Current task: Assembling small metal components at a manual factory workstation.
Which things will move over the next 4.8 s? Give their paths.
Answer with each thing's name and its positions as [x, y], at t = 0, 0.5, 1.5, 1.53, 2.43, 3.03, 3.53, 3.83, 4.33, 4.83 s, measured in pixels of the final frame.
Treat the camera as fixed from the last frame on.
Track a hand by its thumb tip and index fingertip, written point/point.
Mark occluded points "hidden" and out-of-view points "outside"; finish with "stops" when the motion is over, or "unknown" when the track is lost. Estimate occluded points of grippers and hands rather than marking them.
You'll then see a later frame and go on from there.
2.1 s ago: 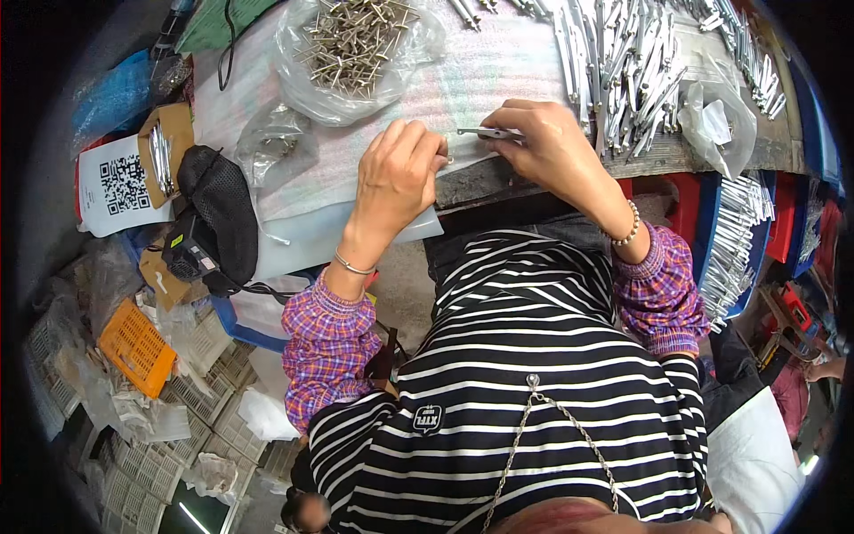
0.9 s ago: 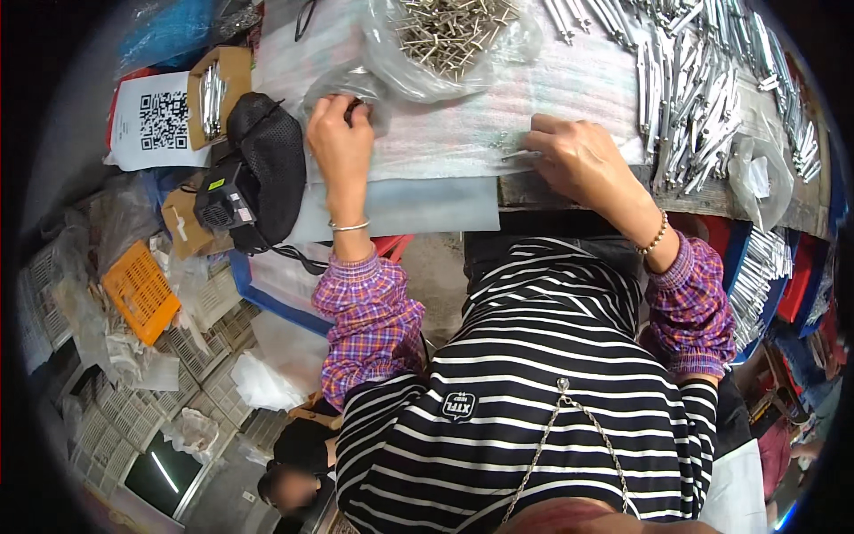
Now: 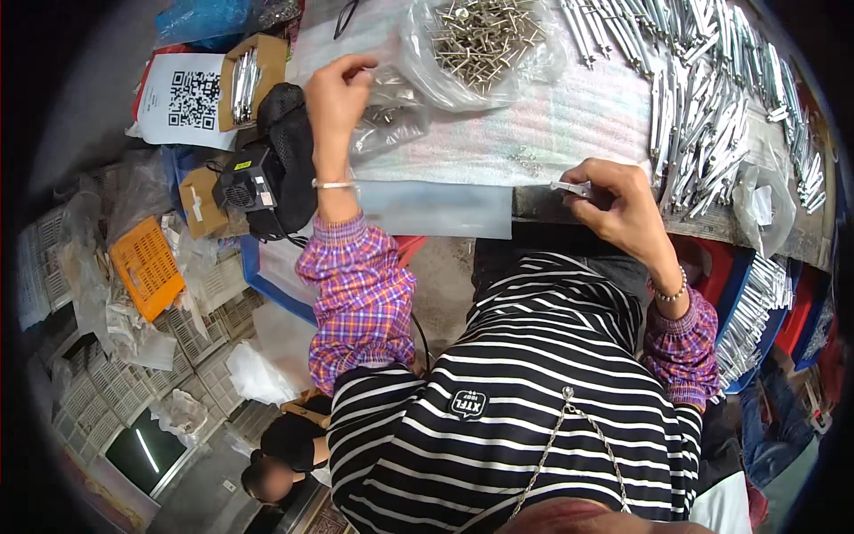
flat silver metal arm: [576, 190] [571, 210] [615, 231] [616, 231] [615, 230] [620, 222] [616, 222] [614, 225] [618, 219] [593, 233]
small metal pivot fitting: hidden hidden hidden hidden [577, 225] [580, 229] [581, 227] [576, 218] [572, 206] [575, 218]
left hand: [370, 73]/[372, 62] [353, 81]/[354, 73] [370, 110]/[370, 103] [369, 111]/[370, 104] [574, 232]/[576, 219] [571, 230]/[576, 219] [573, 230]/[583, 219] [572, 218]/[577, 210] [569, 206]/[573, 199] [572, 214]/[577, 210]
right hand: [579, 201]/[573, 183] [573, 227]/[567, 213] [597, 215]/[591, 212] [598, 215]/[591, 211] [587, 230]/[586, 216] [587, 230]/[586, 213] [587, 228]/[582, 212] [596, 221]/[579, 208] [624, 214]/[593, 199] [597, 245]/[602, 224]

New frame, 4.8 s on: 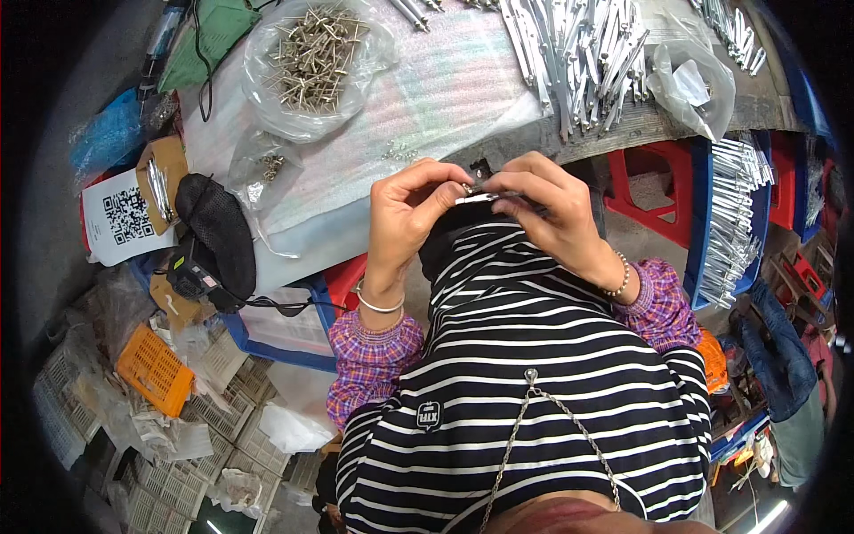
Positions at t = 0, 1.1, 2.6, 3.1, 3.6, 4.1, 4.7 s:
flat silver metal arm: [491, 196] [484, 217] [483, 213] [483, 214] [483, 203] [479, 198] [473, 199]
small metal pivot fitting: [467, 188] [479, 211] [478, 206] [476, 211] [480, 199] [477, 194] [471, 197]
left hand: [462, 186]/[466, 180] [470, 209]/[477, 202] [469, 201]/[474, 196] [473, 204]/[476, 201] [465, 207]/[475, 194] [479, 205]/[472, 187] [472, 199]/[469, 193]
right hand: [503, 205]/[495, 184] [502, 220]/[504, 204] [500, 215]/[503, 198] [500, 218]/[501, 201] [505, 206]/[507, 192] [496, 206]/[505, 196] [484, 212]/[492, 196]

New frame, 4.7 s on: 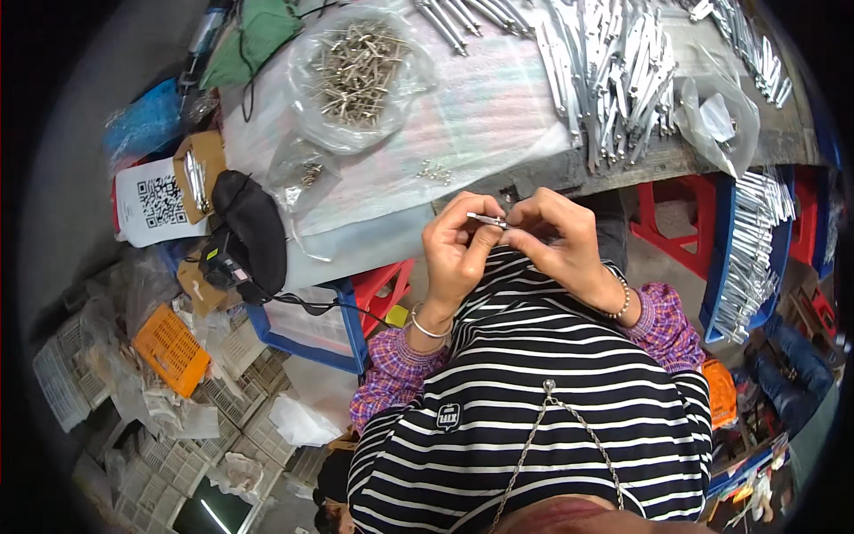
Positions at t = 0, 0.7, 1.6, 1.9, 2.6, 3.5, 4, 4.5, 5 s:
flat silver metal arm: [499, 223] [490, 236] [488, 235] [488, 233] [490, 232] [528, 206] [515, 204] stops
left hand: [498, 223]/[496, 216] [485, 231]/[487, 221] [484, 232]/[487, 223] [487, 230]/[490, 221] [480, 228]/[488, 221] [522, 224]/[523, 203] [511, 219]/[509, 205] [506, 216]/[502, 201] [512, 218]/[505, 199]
right hand: [508, 236]/[517, 221] [502, 246]/[505, 229] [501, 243]/[507, 229] [499, 242]/[505, 227] [502, 242]/[508, 227] [532, 222]/[534, 215] [522, 217]/[525, 209] stops

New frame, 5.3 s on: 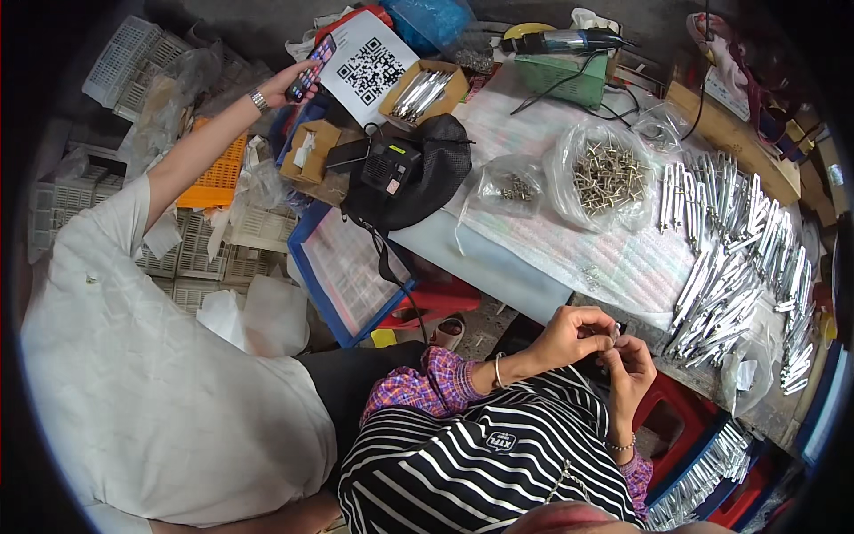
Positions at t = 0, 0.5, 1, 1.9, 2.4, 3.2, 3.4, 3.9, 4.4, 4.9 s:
flat silver metal arm: [614, 336] [613, 334] [612, 332] [616, 350] [598, 398] [584, 385] [582, 383] [575, 377] [584, 360] [588, 361]
left hand: [608, 344]/[614, 332] [608, 341]/[614, 329] [608, 340]/[613, 332] [612, 357]/[616, 352] [604, 387]/[607, 381] [607, 372]/[615, 366] [625, 385]/[634, 381] [580, 366]/[586, 360] [492, 378]/[496, 368] [589, 360]/[597, 353]
right hand: [610, 348]/[615, 341] [608, 347]/[616, 342] [607, 346]/[613, 341] [612, 372]/[618, 360] unknown

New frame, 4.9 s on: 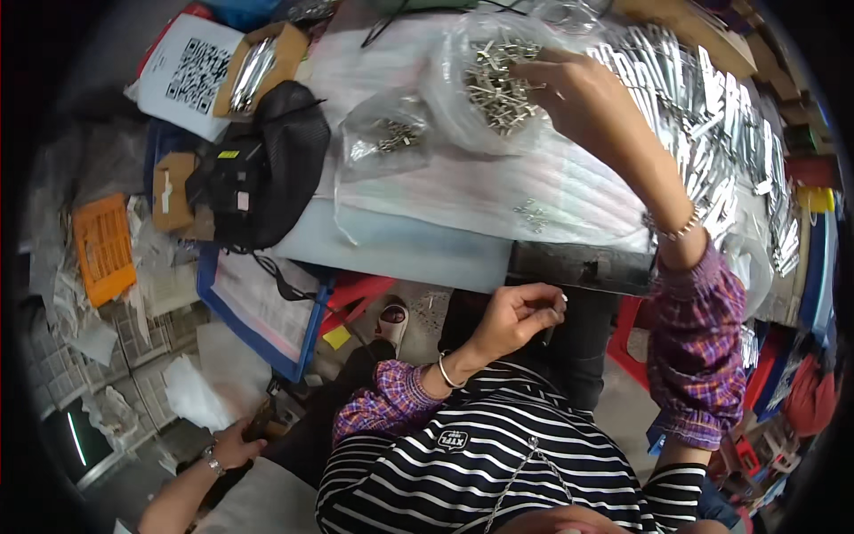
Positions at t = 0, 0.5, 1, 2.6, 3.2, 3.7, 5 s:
flat silver metal arm: [556, 315] [579, 291] [563, 306] [556, 338] [558, 332] [564, 333] [553, 342]
threaded metal pin with thumbwheel: hidden hidden hidden [589, 339] [610, 332] [572, 350] [570, 357]
left hand: [556, 314]/[564, 302] [572, 310]/[578, 299] [568, 303]/[573, 296] [563, 332]/[563, 321] [558, 324]/[555, 314] [569, 335]/[563, 321] [552, 334]/[552, 334]
right hand: [540, 94]/[523, 73] [527, 98]/[513, 83] [536, 100]/[522, 85] [578, 344]/[575, 335] [604, 333]/[603, 310] [561, 348]/[565, 338] [563, 357]/[565, 355]

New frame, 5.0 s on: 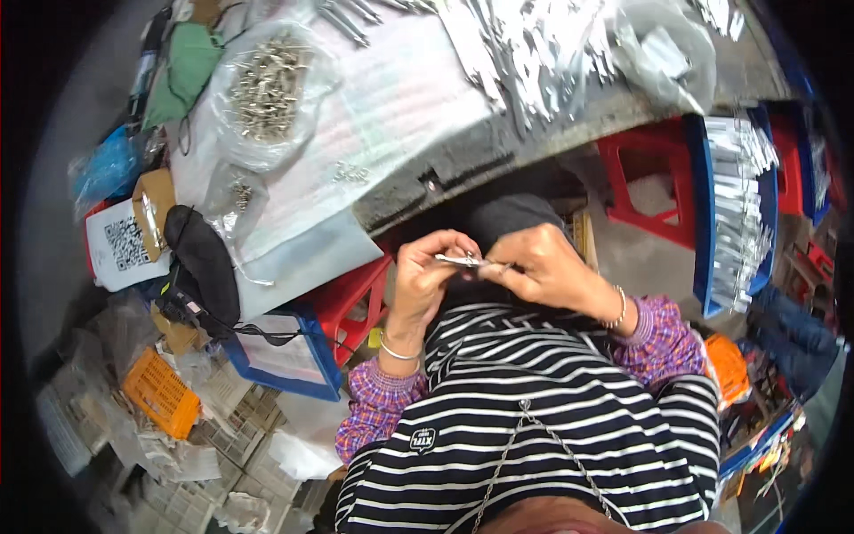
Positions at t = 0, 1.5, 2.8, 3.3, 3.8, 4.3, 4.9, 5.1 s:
flat silver metal arm: [475, 263] [454, 247] [449, 241] [468, 248] [470, 267] [475, 266] stops
small metal pivot fitting: [470, 258] [427, 235] [436, 233] [460, 244] [462, 262] [467, 262] [464, 254] [462, 254]
threaded metal pin with thumbwheel: [506, 268] [540, 224] [486, 242] [498, 258] [500, 277] [500, 270] [493, 268] [490, 270]
left hand: [466, 257]/[471, 256] [434, 236]/[437, 224] [442, 241]/[440, 229] [459, 250]/[458, 239] [465, 262]/[465, 258] [466, 264]/[469, 257] [471, 264]/[466, 248] [468, 264]/[462, 250]
right hand: [494, 273]/[500, 268] [508, 257]/[483, 239] [471, 253]/[466, 228] [482, 259]/[488, 253] [490, 274]/[488, 259] [493, 274]/[495, 262] [487, 266]/[491, 257] [482, 270]/[487, 264]

